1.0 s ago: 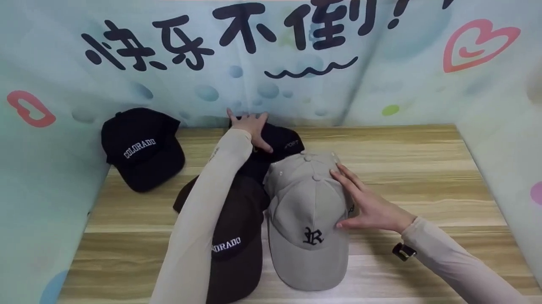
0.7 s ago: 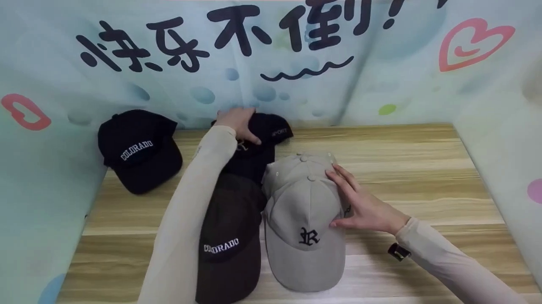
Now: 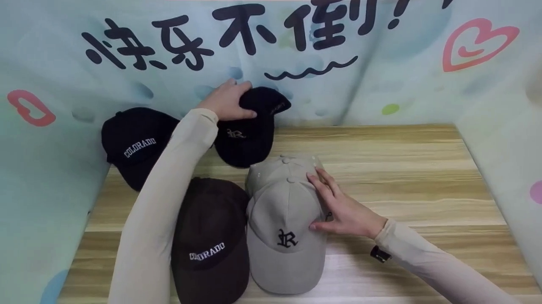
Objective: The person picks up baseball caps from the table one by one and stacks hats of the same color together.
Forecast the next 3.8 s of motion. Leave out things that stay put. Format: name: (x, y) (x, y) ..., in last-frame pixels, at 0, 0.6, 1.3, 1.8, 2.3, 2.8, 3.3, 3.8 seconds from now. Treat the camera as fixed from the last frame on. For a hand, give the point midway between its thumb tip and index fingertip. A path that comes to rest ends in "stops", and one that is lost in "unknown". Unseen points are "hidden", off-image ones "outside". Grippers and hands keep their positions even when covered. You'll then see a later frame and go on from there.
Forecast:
black cap with R logo: (247, 127) (262, 121) (270, 116) (326, 106) (361, 146) (375, 194) (369, 218) (366, 218)
stack of brown COLORADO caps: (210, 239) (202, 241) (186, 235) stops
left hand: (251, 97) (257, 91) (286, 86) (333, 75) (390, 106) (407, 152) (377, 164) (355, 148)
right hand: (308, 195) (308, 192) (343, 180) (374, 171) (401, 166) (420, 161) (414, 168) (407, 169)

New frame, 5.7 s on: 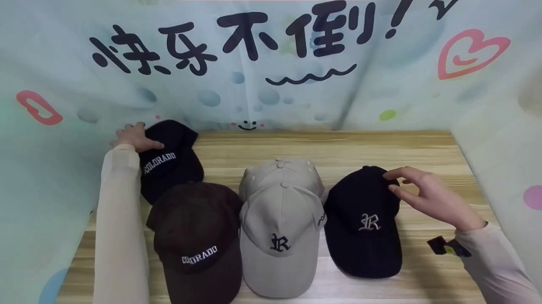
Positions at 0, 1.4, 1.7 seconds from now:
black COLORADO cap: (168, 159) (169, 141) (180, 133)
left hand: (152, 129) (167, 107) (181, 97)
right hand: (386, 177) (372, 180) (374, 178)

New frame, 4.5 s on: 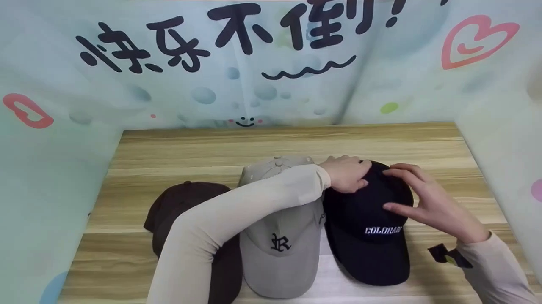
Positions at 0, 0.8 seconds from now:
left hand: (367, 170) (323, 162)
right hand: (383, 183) (363, 177)

